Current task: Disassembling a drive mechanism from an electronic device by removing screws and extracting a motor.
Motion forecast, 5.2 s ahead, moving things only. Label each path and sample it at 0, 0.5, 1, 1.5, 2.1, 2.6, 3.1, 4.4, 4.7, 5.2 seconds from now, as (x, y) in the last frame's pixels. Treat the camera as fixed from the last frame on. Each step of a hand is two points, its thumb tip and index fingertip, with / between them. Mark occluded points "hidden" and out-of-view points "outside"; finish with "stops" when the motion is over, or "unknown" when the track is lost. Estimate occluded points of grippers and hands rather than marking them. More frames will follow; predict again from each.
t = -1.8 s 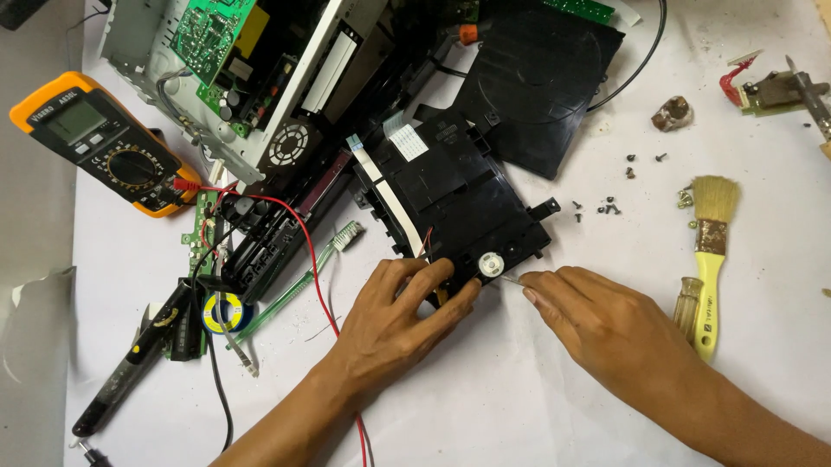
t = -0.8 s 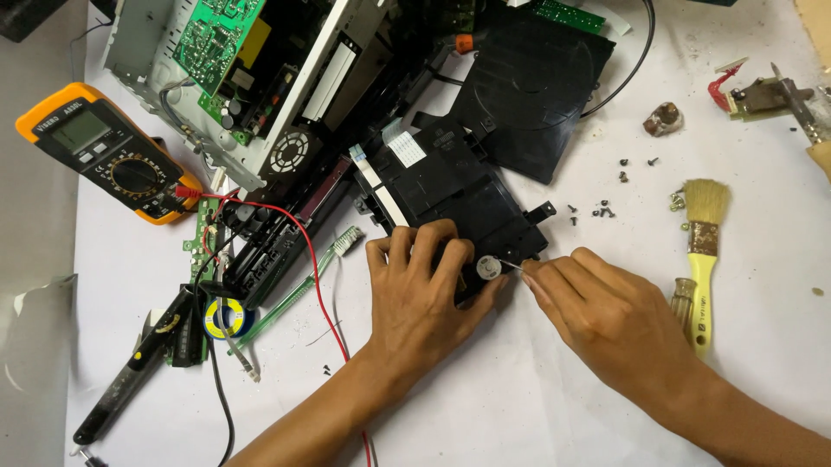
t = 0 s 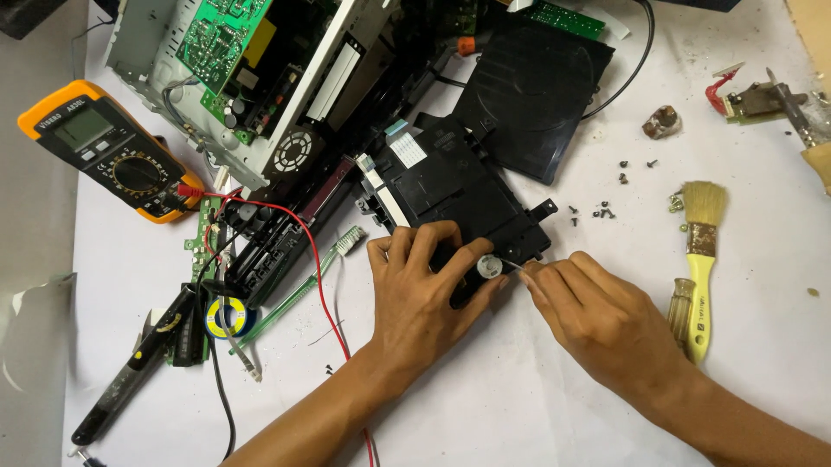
left hand: (502, 271)/(484, 244) (502, 271)/(484, 246) (504, 271)/(472, 248) (503, 266)/(478, 247) (503, 268)/(490, 251) (505, 268)/(496, 258) (506, 266)/(497, 255) (496, 272)/(490, 254) (500, 272)/(484, 252) (498, 275)/(474, 262)
right hand: (530, 269)/(546, 293) (525, 280)/(529, 280) (528, 272)/(530, 267) (535, 277)/(532, 267) (533, 274)/(530, 265) (532, 275)/(530, 266) (529, 275)/(529, 270) (531, 267)/(523, 274) (526, 279)/(527, 275) (530, 277)/(532, 275)

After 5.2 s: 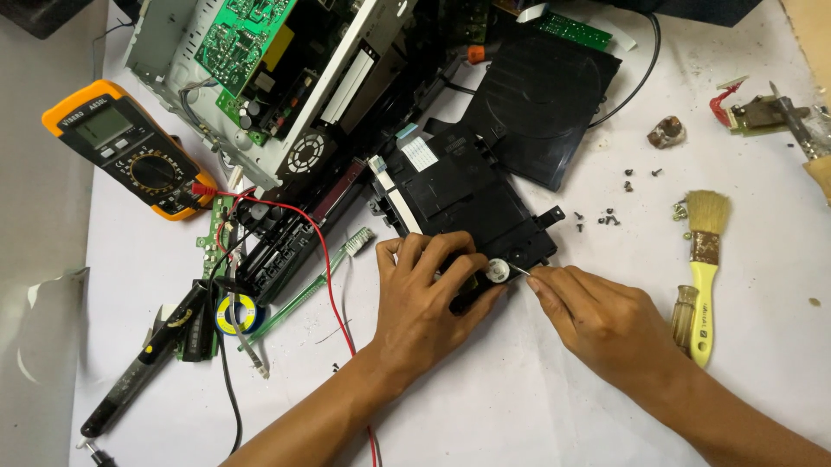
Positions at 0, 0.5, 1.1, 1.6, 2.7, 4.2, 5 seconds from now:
small red-handled screwdriver: (532, 275) (536, 277) (533, 279) (535, 278) (521, 300) (528, 301) (543, 295)
left hand: (506, 278)/(482, 265) (506, 277)/(484, 267) (510, 280)/(487, 260) (503, 284)/(488, 265) (485, 295)/(486, 272) (482, 288)/(492, 283) (486, 291)/(496, 276)
right hand: (537, 281)/(538, 279) (538, 283)/(540, 278) (537, 285)/(535, 276) (541, 278)/(534, 288) (523, 307)/(521, 294) (533, 308)/(532, 301) (547, 302)/(540, 292)

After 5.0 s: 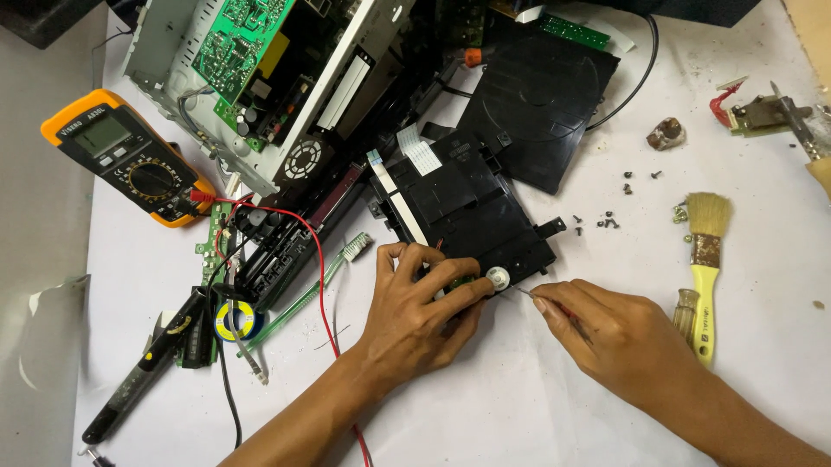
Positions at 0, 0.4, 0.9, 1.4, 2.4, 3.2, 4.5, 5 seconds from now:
small red-handled screwdriver: (541, 300) (533, 308) (519, 304) (513, 302) (521, 309) (519, 303) (538, 297) (544, 298)
left hand: (484, 297)/(493, 281) (482, 297)/(485, 281) (483, 297)/(492, 282) (487, 295)/(490, 285) (485, 296)/(491, 290) (484, 293)/(486, 291) (483, 290)/(477, 299) (482, 295)/(484, 282)
right hand: (546, 307)/(539, 297) (534, 315)/(526, 303) (522, 311)/(519, 298) (519, 311)/(512, 294) (530, 308)/(509, 308) (525, 316)/(509, 298) (545, 305)/(536, 294) (546, 303)/(536, 291)

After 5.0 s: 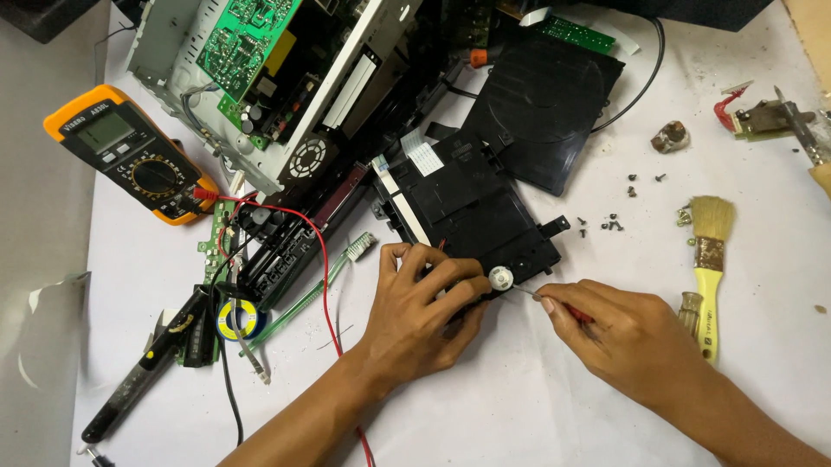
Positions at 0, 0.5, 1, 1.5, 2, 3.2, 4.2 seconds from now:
black plastic disc drive mechanism: (467, 218) (465, 216) (466, 218) (466, 210) (467, 204) (471, 198) (470, 197)
small red-handled screwdriver: (548, 301) (543, 289) (546, 286) (536, 269) (539, 257) stops
left hand: (486, 297)/(489, 285) (482, 294)/(494, 295) (484, 293)/(492, 296) (488, 286)/(499, 280) (494, 278)/(500, 277) (509, 264)/(492, 279) (509, 260)/(493, 279)
right hand: (550, 306)/(540, 294) (545, 292)/(539, 280) (544, 294)/(537, 281) (537, 276)/(535, 267) (540, 271)/(547, 267) (545, 265)/(532, 274) (542, 271)/(529, 269)

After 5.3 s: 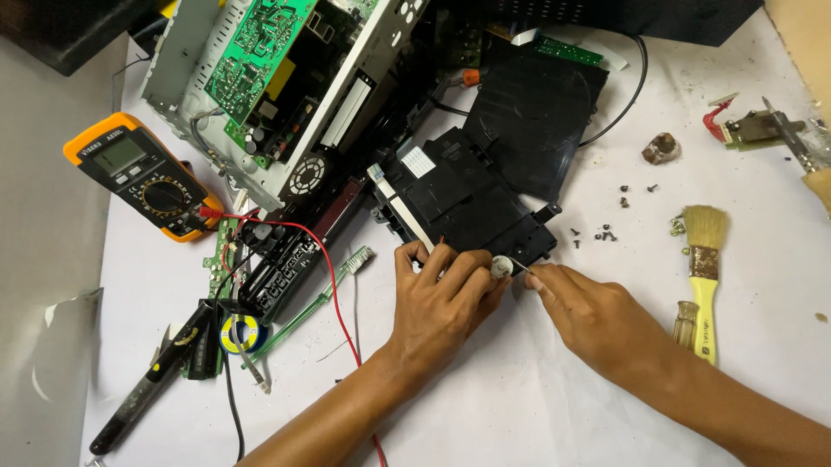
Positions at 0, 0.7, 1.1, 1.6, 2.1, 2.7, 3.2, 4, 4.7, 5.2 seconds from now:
left hand: (502, 270)/(485, 292) (502, 271)/(486, 288) (504, 278)/(486, 283) (502, 280)/(477, 271) (503, 276)/(486, 265) (507, 273)/(505, 255) (505, 272)/(502, 245) (506, 273)/(499, 248) (503, 273)/(497, 251) (503, 274)/(497, 257)
right hand: (535, 279)/(524, 280) (535, 279)/(525, 277) (538, 281)/(527, 281) (539, 283)/(528, 284) (542, 290)/(527, 279) (539, 289)/(527, 281) (539, 289)/(528, 276) (537, 291)/(530, 273) (543, 297)/(536, 282) (543, 290)/(532, 277)

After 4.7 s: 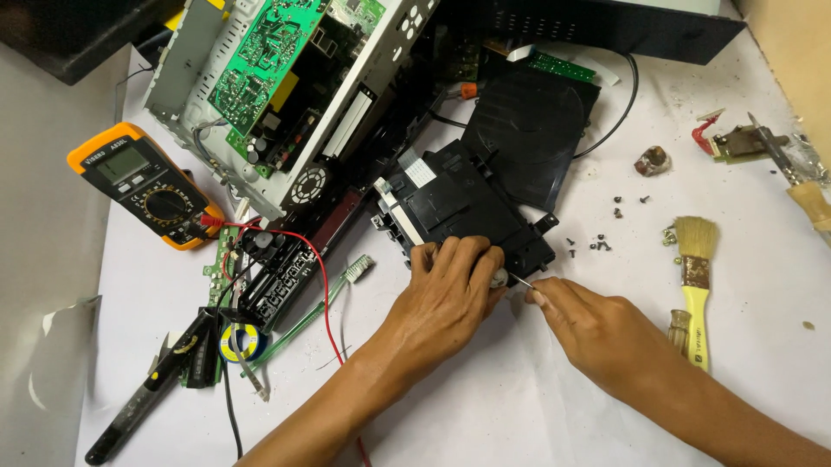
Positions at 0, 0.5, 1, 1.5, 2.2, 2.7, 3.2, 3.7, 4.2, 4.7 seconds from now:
small red-handled screwdriver: (531, 287) (533, 284) (527, 294) (525, 295) (522, 293) (525, 249) (511, 252) (506, 253) hidden hidden
left hand: (502, 281)/(496, 259) (501, 283)/(496, 266) (500, 283)/(493, 274) (500, 286)/(494, 270) (497, 284)/(496, 265) (495, 283)/(489, 270) (494, 282)/(489, 270) (493, 280)/(490, 266) (493, 290)/(495, 272) (491, 294)/(496, 273)
right hand: (540, 305)/(533, 291) (541, 298)/(530, 286) (539, 308)/(516, 284) (537, 314)/(518, 290) (536, 312)/(524, 287) (531, 240)/(551, 244) (540, 220)/(547, 254) (510, 287)/(534, 251) (515, 280)/(531, 248) (515, 293)/(531, 253)

